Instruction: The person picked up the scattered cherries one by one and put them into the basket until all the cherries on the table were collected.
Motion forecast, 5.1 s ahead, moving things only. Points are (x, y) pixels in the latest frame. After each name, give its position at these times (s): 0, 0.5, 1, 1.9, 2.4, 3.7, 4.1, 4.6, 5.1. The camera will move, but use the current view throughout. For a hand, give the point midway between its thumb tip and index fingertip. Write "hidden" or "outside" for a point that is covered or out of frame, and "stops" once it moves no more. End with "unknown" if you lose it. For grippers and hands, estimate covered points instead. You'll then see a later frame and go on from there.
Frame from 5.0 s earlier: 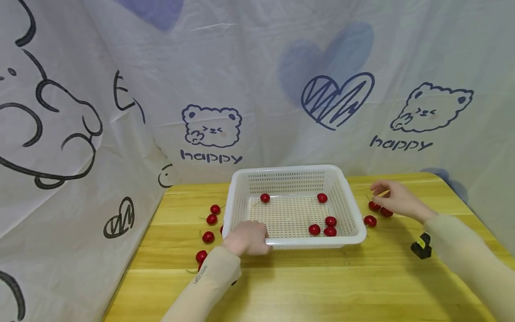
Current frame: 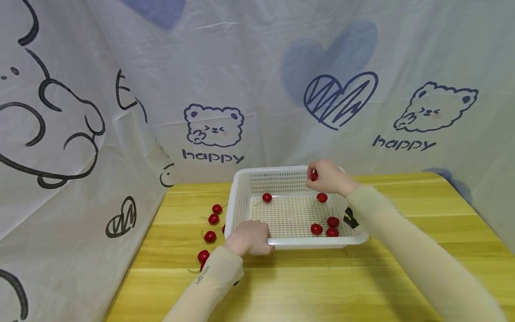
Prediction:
red cherry: (314, 176) (311, 186) (313, 210) stops
right hand: (306, 181) (305, 191) (306, 192) (329, 177) (351, 179) (364, 205) stops

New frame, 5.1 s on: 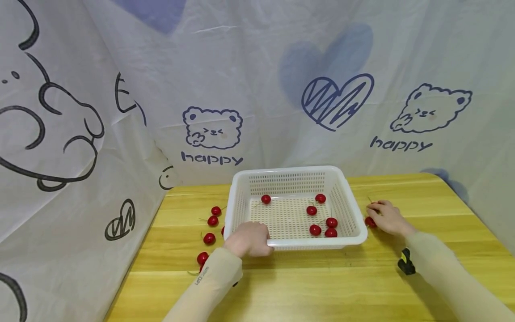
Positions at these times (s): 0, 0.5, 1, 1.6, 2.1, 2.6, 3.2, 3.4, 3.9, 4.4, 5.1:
red cherry: (374, 210) (379, 211) (384, 213) (387, 212) (384, 201) (373, 187) (353, 174) (345, 171) (326, 174) (317, 181) (309, 191)
right hand: (360, 206) (362, 208) (366, 209) (372, 212) (368, 201) (358, 188) (339, 177) (332, 175) (318, 177) (310, 184) (300, 194)

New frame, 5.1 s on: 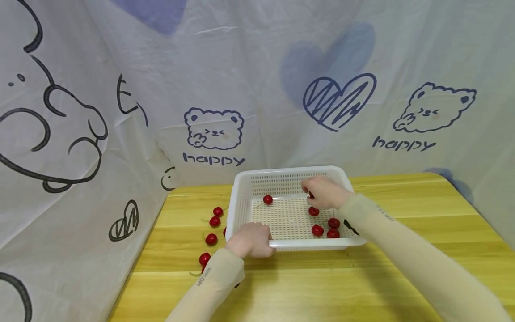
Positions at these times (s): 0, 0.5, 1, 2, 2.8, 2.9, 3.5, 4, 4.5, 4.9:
red cherry: (311, 194) (309, 197) (272, 241) stops
right hand: (302, 194) (298, 196) (298, 194) (331, 190) (370, 211) (369, 214) (362, 220) (352, 224) (348, 229) (349, 229)

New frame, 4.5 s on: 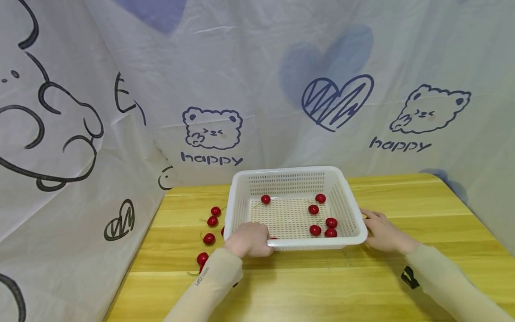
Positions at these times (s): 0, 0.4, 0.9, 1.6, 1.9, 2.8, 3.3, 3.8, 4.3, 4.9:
red cherry: (369, 230) (369, 231) (370, 231) (373, 234) (375, 231) (379, 203) (366, 192) (352, 192) (342, 199) (329, 201)
right hand: (346, 229) (347, 229) (352, 230) (359, 235) (361, 232) (362, 204) (348, 194) (336, 193) (328, 200) (316, 202)

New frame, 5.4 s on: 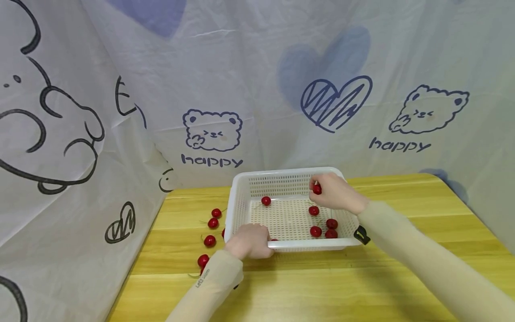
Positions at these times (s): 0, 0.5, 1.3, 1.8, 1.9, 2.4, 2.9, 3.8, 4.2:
red cherry: (317, 189) (310, 187) (299, 227) stops
left hand: (264, 246) (264, 246) (264, 246) (264, 246) (264, 246) (264, 247) (275, 250) (221, 202) (205, 219)
right hand: (309, 192) (303, 190) (296, 196) (299, 206) (301, 209) (309, 243) (316, 247) stops

